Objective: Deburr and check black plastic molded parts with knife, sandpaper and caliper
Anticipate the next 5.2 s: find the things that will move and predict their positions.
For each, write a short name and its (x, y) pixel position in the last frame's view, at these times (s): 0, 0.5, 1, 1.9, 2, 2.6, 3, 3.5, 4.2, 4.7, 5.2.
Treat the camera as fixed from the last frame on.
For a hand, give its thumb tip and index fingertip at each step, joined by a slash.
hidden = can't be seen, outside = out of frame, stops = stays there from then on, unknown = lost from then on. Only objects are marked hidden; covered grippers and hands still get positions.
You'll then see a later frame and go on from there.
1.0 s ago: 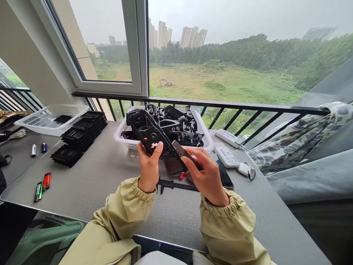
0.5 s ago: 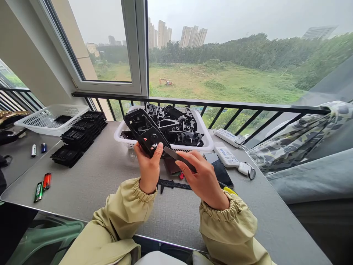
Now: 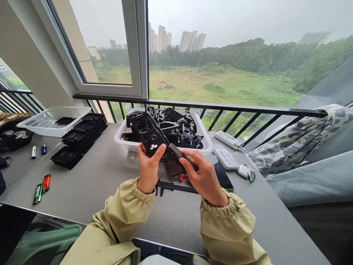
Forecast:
black plastic molded part: (151, 136) (155, 136) (147, 152) (151, 167) (151, 166) (152, 168) (153, 169) (155, 169) (157, 170) (160, 176) (158, 185)
flat file with yellow-black handle: hidden (191, 162) (185, 194) (191, 191) (190, 187) (192, 183) (194, 189) (196, 191) stops
folded reddish-brown sandpaper: hidden hidden (197, 171) (197, 171) (197, 171) (197, 171) (197, 171) (197, 171) (197, 170) (176, 175) (175, 181)
left hand: (163, 145)/(150, 143) (164, 145)/(154, 145) (151, 156)/(142, 154) (148, 167)/(148, 163) (148, 168)/(148, 163) (149, 170)/(149, 165) (150, 171)/(149, 166) (153, 173)/(151, 168) (155, 174)/(152, 168) (165, 184)/(159, 174) (163, 181)/(164, 180)
right hand: (181, 158)/(177, 153) (182, 156)/(178, 150) (173, 183)/(166, 175) (169, 181)/(166, 177) (167, 185)/(164, 182) (180, 183)/(177, 181) (178, 185)/(176, 186) (176, 177)/(177, 170) (192, 176)/(202, 165) (180, 188)/(182, 168) (173, 183)/(180, 170)

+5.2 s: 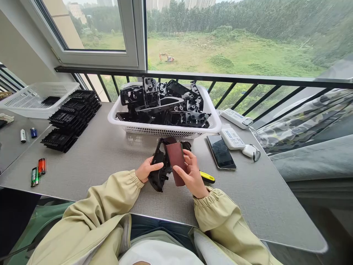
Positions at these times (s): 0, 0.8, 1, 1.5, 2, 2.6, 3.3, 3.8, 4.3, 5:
black plastic molded part: (158, 166) (157, 169) (157, 170) (162, 173) (161, 186) (155, 197) (157, 193) stops
folded reddish-brown sandpaper: (176, 163) (170, 177) (171, 178) (185, 170) (175, 172) (176, 179) (174, 179) (175, 182) (174, 183) (177, 183)
left hand: (164, 163)/(164, 162) (163, 164)/(166, 161) (164, 165)/(166, 161) (153, 164)/(158, 171) (158, 160)/(160, 157) (163, 160)/(150, 164) (164, 158)/(154, 164) (163, 158)/(154, 164) (163, 156)/(153, 164) (163, 160)/(153, 164)
right hand: (174, 165)/(181, 151) (175, 165)/(175, 159) (177, 166)/(170, 171) (188, 157)/(183, 154) (173, 161)/(169, 160) (169, 166)/(167, 165) (168, 165)/(166, 165) (168, 167)/(165, 167) (167, 168)/(167, 172) (170, 165)/(167, 165)

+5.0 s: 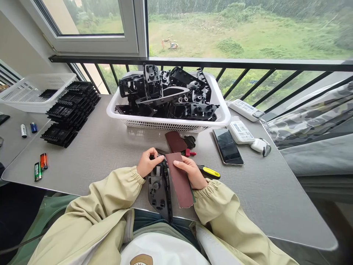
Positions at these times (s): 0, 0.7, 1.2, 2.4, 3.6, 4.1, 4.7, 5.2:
black plastic molded part: (160, 189) (161, 186) (159, 186) (181, 147) (189, 144) (210, 119) (203, 94) (178, 84)
folded reddish-brown sandpaper: (180, 180) (178, 178) (179, 180) (217, 170) (226, 174) (268, 184) (213, 165) (205, 161)
left hand: (165, 156)/(155, 159) (165, 152)/(158, 154) (158, 154)/(167, 158) (186, 126)/(181, 135) (195, 146)/(182, 139) (175, 123)/(163, 127) (189, 130)/(184, 125) (175, 124)/(183, 117)
right hand: (173, 161)/(169, 161) (172, 161)/(167, 160) (173, 162)/(166, 165) (211, 149)/(198, 152) (214, 143)/(206, 153) (279, 153)/(242, 161) (213, 135)/(196, 134) (205, 137)/(197, 146)

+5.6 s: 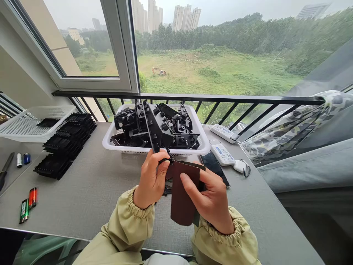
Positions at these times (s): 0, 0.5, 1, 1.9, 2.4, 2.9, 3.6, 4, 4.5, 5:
black plastic molded part: (155, 132) (167, 137) (166, 137) (187, 153) (191, 150) (182, 152) (179, 152) (179, 153) (179, 150) (180, 148)
folded reddish-brown sandpaper: (185, 193) (189, 198) (186, 206) (205, 201) (192, 191) (183, 193) (185, 196) (188, 193) (187, 196) (183, 200)
left hand: (166, 163)/(171, 159) (164, 162)/(158, 157) (162, 158)/(156, 156) (166, 160)/(167, 159) (169, 158)/(166, 149) (157, 153)/(167, 153) (164, 157)/(173, 155) (171, 162)/(169, 155) (166, 157)/(156, 157) (163, 164)/(164, 164)
right hand: (181, 172)/(180, 182) (187, 169)/(179, 170) (181, 173)/(175, 179) (209, 165)/(198, 162) (197, 167)/(190, 163) (181, 168)/(173, 169) (182, 170)/(176, 176) (186, 168)/(178, 170) (184, 170)/(177, 173) (180, 175)/(173, 179)

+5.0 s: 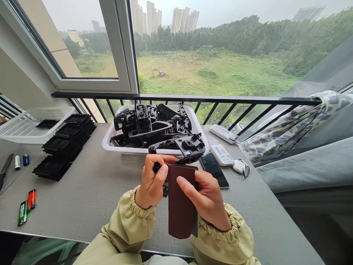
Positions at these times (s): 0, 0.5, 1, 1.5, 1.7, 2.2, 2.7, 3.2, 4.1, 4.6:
black plastic molded part: (179, 149) (178, 149) (178, 150) (176, 148) (174, 146) (173, 144) (175, 147) (177, 150) stops
folded reddish-brown sandpaper: (182, 201) (185, 201) (188, 202) (180, 197) (179, 197) (177, 194) (180, 195) (186, 196) (204, 199) (198, 200)
left hand: (162, 165)/(163, 165) (162, 164)/(162, 164) (170, 162)/(156, 161) (162, 162)/(160, 162) (164, 164)/(161, 163) (165, 166)/(161, 164) (164, 164)/(160, 164) (166, 161)/(153, 157) (151, 155)/(150, 154) (170, 164)/(155, 144)
right hand: (179, 176)/(173, 180) (180, 175)/(174, 178) (184, 175)/(179, 183) (177, 174)/(176, 184) (178, 174)/(176, 185) (177, 174)/(177, 184) (179, 175)/(175, 181) (186, 172)/(183, 181) (210, 168)/(201, 170) (202, 172)/(195, 171)

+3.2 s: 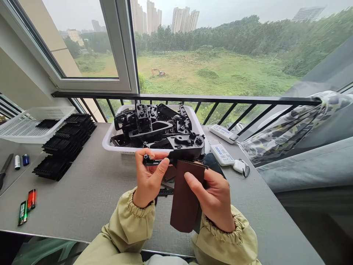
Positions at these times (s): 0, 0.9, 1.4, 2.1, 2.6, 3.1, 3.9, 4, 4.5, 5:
black plastic molded part: (178, 149) (176, 153) (176, 152) (166, 150) (162, 148) (161, 149) (161, 149) (159, 149) (158, 149) (170, 155)
folded reddish-brown sandpaper: (187, 196) (204, 199) (199, 199) (190, 199) (186, 198) (197, 197) (193, 203) (192, 203) (191, 205) (201, 203)
left hand: (167, 160)/(153, 157) (151, 155)/(151, 154) (171, 164)/(156, 144) (169, 163)/(160, 145) (169, 170)/(165, 153) (163, 161)/(152, 146) (173, 167)/(161, 145) (172, 167)/(160, 147) (171, 168)/(161, 149) (167, 164)/(157, 145)
right hand: (186, 172)/(184, 181) (211, 167)/(202, 169) (202, 172)/(196, 170) (187, 173)/(183, 182) (182, 171)/(184, 184) (198, 168)/(192, 170) (188, 172)/(188, 185) (186, 173)/(186, 185) (185, 174)/(186, 187) (198, 166)/(188, 166)

